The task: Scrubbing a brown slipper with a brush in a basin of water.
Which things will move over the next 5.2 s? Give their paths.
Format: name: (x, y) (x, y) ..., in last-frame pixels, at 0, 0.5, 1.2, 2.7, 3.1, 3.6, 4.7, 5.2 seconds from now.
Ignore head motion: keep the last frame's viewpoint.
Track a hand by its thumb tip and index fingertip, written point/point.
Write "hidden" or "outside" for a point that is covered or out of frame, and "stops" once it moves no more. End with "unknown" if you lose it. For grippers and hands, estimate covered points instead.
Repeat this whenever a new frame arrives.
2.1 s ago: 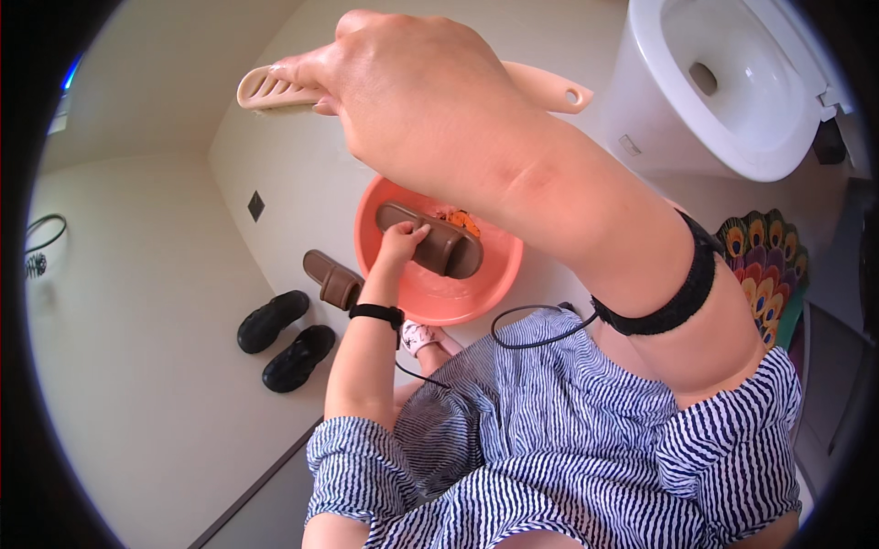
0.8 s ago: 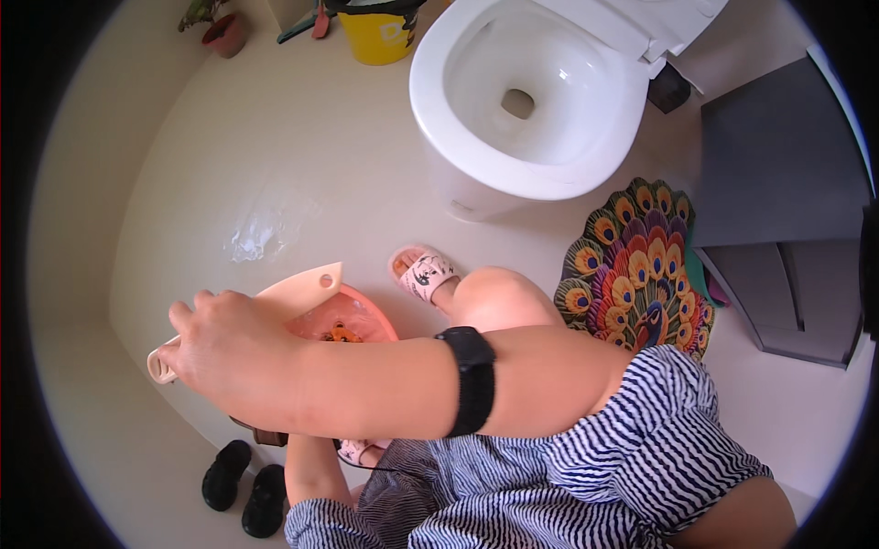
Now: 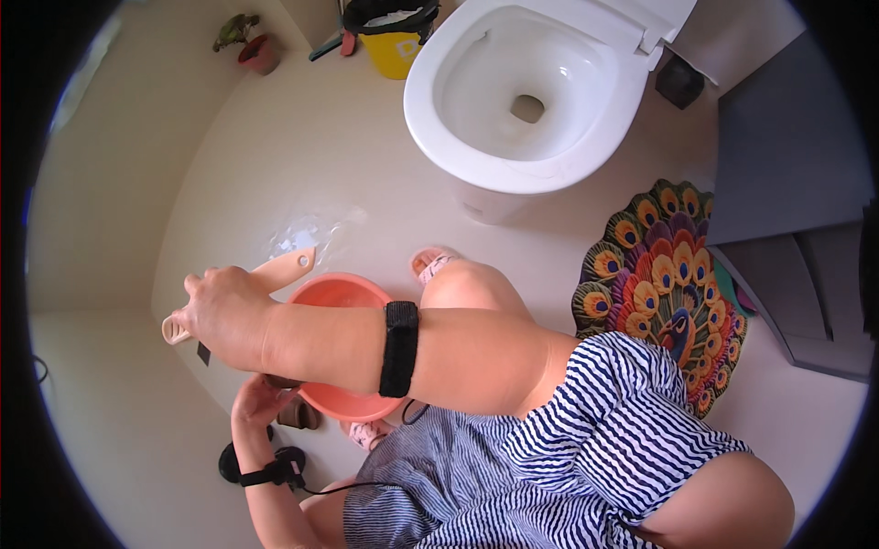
brown slipper: (280, 380) (262, 386) (254, 354) (234, 376) (230, 363) (217, 359) stops
long-handled scrubbing brush: (244, 290) (242, 307) (245, 290) (243, 295) (260, 273) (246, 299) (237, 324) (240, 349)
left hand: (266, 371)/(281, 365) (234, 389)/(252, 375) (232, 364)/(247, 342) (237, 361)/(240, 344) (216, 372)/(224, 347) (198, 379)/(207, 351) (212, 367)/(218, 329) (207, 369)/(215, 333)
right hand: (228, 338)/(199, 325) (220, 348)/(199, 344) (225, 321)/(199, 319) (236, 302)/(207, 289) (249, 281)/(221, 267) (245, 312)/(205, 317) (240, 335)/(200, 338) (242, 349)/(200, 357)

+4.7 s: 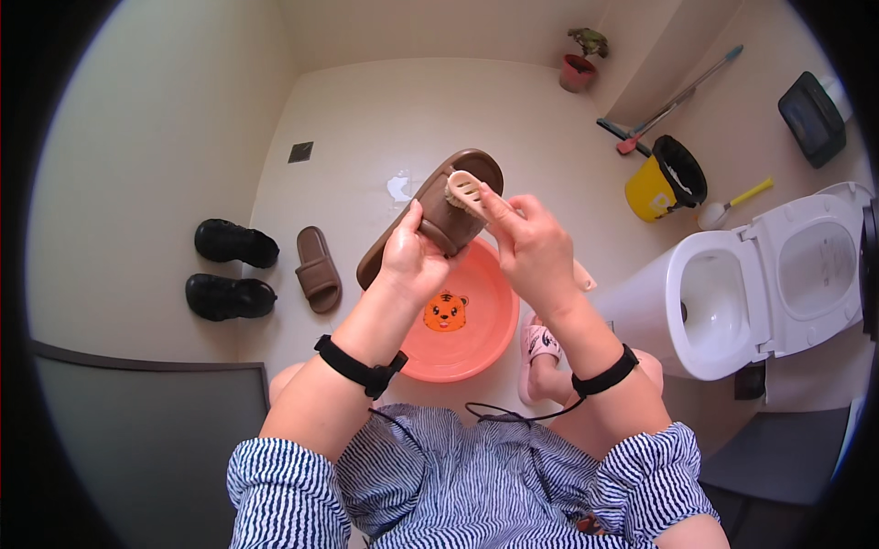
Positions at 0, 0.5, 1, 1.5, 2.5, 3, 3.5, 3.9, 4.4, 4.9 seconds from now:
brown slipper: (434, 215) (429, 213) (436, 202) (431, 201) (421, 204) (424, 206) (430, 210) (433, 222) (449, 248) (454, 255)
long-handled scrubbing brush: (519, 231) (500, 242) (515, 236) (524, 230) (521, 235) (500, 245) (499, 248) (498, 251) (508, 237) (523, 237)
left hand: (412, 203)/(448, 195) (410, 199)/(445, 193) (401, 198)/(443, 189) (391, 198)/(431, 188) (370, 193)/(415, 182) (405, 190)/(408, 189) (406, 189)/(408, 196) (414, 194)/(417, 201) (455, 227)/(455, 213) (462, 238)/(460, 228)
right hand: (498, 232)/(480, 193) (488, 240)/(465, 200) (491, 232)/(478, 194) (506, 226)/(495, 192) (500, 237)/(479, 202) (485, 247)/(461, 210) (482, 246)/(461, 211) (480, 244)/(463, 211) (481, 236)/(498, 193) (478, 235)/(489, 213)

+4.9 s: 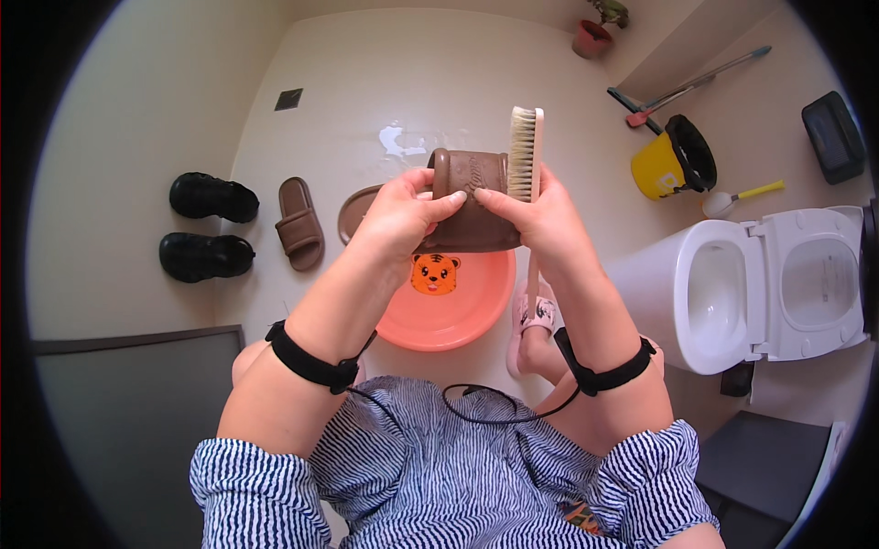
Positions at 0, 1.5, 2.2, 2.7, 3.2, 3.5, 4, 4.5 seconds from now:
long-handled scrubbing brush: (533, 200) (516, 198) stops

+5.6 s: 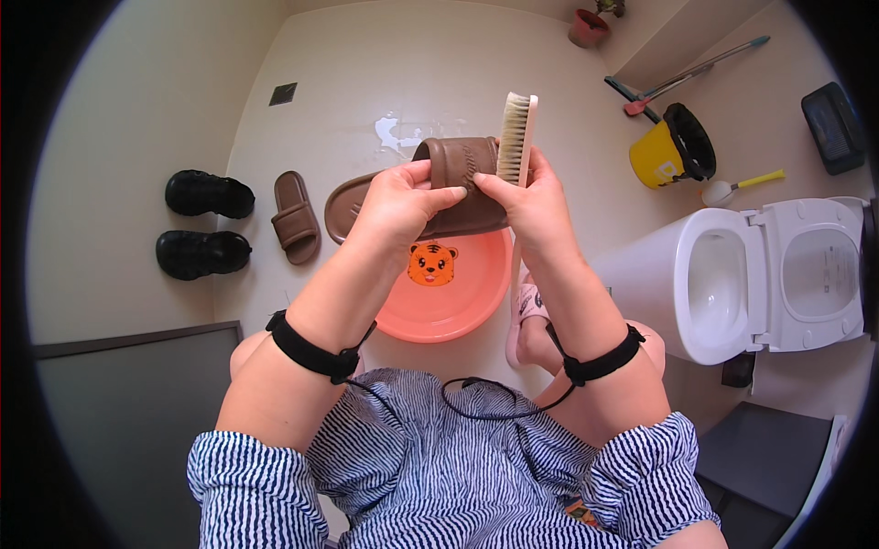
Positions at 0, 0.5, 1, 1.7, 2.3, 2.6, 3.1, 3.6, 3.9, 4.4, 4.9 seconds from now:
brown slipper: (442, 203) (444, 203) (444, 235) (404, 262) (400, 266) (411, 262) (402, 215) (422, 176) (461, 174) (486, 184) (455, 176)
long-handled scrubbing brush: (522, 187) (523, 184) (633, 161) (665, 191) (651, 201) (628, 201) (588, 185) (545, 177) (532, 181) (549, 185) (529, 221)
left hand: (463, 188)/(465, 168) (459, 186)/(461, 169) (447, 222)/(443, 219) (416, 272)/(405, 265) (415, 273)/(403, 269) (408, 254)/(406, 257) (381, 196)/(388, 212) (379, 157)/(413, 182) (395, 165)/(439, 182) (434, 171)/(471, 175) (411, 158)/(453, 166)
right hand: (482, 174)/(494, 150) (479, 174)/(492, 149) (600, 128)/(600, 108) (640, 168)/(623, 165) (634, 176)/(617, 184) (628, 157)/(607, 140) (600, 142)/(581, 128) (532, 150)/(523, 126) (504, 175)/(508, 137) (524, 166)/(533, 140) (488, 214)/(468, 172)

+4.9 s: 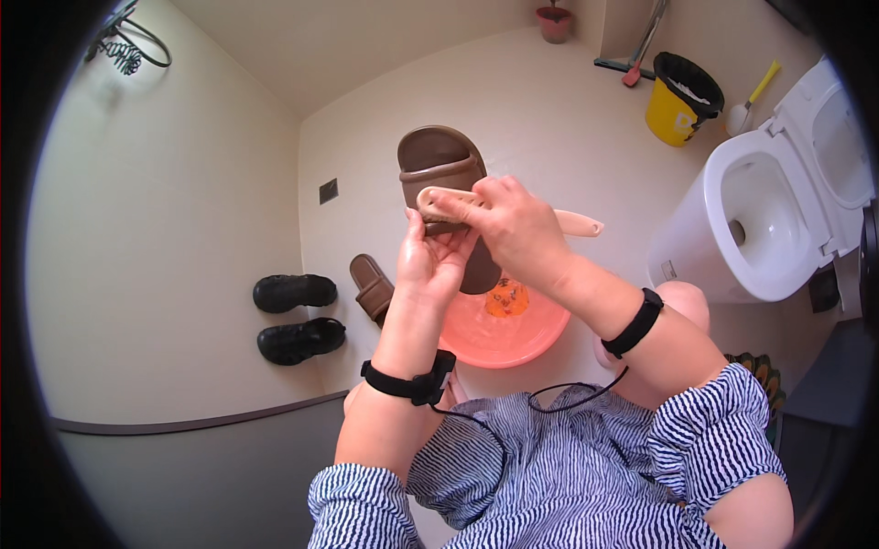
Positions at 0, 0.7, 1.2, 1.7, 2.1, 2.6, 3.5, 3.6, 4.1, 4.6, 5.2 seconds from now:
brown slipper: (449, 206) (442, 209) (468, 205) (466, 222) (458, 215) (440, 225) (466, 255) (465, 263) (454, 252) (456, 253) (449, 252)
long-handled scrubbing brush: (508, 214) (534, 189) (537, 182) (518, 208) (511, 206) (516, 204) (499, 218) (497, 223) (507, 215) (515, 217) (529, 189)
left hand: (407, 206)/(447, 199) (398, 218)/(429, 204) (423, 212)/(449, 212) (497, 254)/(411, 200) (486, 245)/(435, 192) (462, 237)/(424, 191) (458, 245)/(423, 200) (458, 245)/(440, 211) (439, 229)/(431, 215) (437, 231)/(430, 218) (407, 246)/(395, 240)
right hand: (475, 223)/(437, 198) (517, 183)/(493, 146) (488, 179)/(502, 140) (479, 209)/(491, 180) (463, 210)/(478, 178) (478, 211)/(441, 178) (481, 236)/(467, 194) (474, 238)/(462, 197) (470, 222)/(436, 193) (474, 221)/(443, 193) (503, 144)/(515, 127)

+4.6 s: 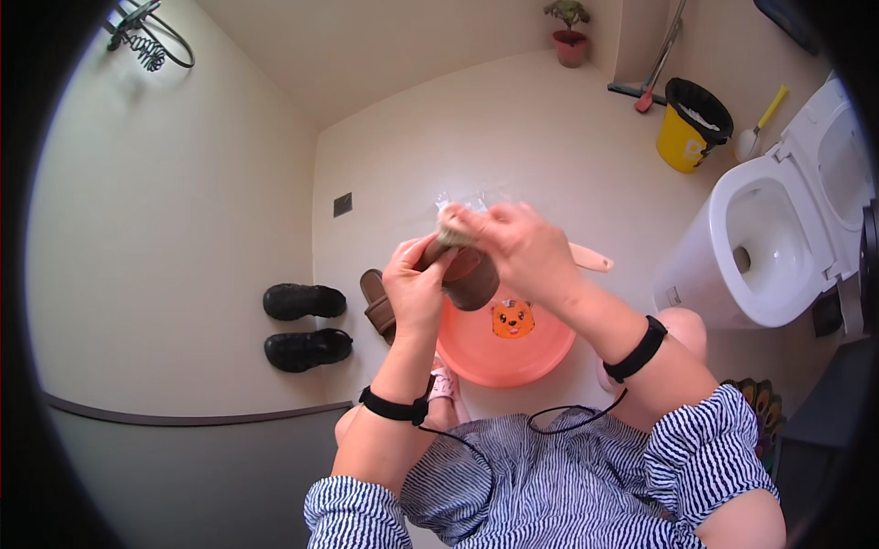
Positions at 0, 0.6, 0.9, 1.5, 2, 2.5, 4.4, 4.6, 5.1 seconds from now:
brown slipper: (464, 273) (456, 271) (463, 314) (489, 323) (487, 329) (489, 331) (451, 254) (461, 255) (484, 241)
long-handled scrubbing brush: (523, 242) (538, 214) (548, 191) (554, 195) (575, 204) (567, 204) (533, 227) (534, 245) (547, 237)
left hand: (447, 250)/(440, 238) (416, 263)/(404, 256) (434, 292)/(432, 281) (491, 312)/(473, 287) (505, 347)/(489, 302) (491, 339)/(486, 296) (427, 256)/(406, 205) (431, 249)/(411, 200) (508, 295)/(501, 235)
right hand: (484, 244)/(454, 215) (515, 169)/(527, 152) (537, 132)/(544, 126) (538, 134)/(547, 133) (583, 148)/(570, 144) (568, 142)/(542, 141) (485, 242)/(489, 208) (493, 263)/(494, 230) (502, 224)/(509, 218)

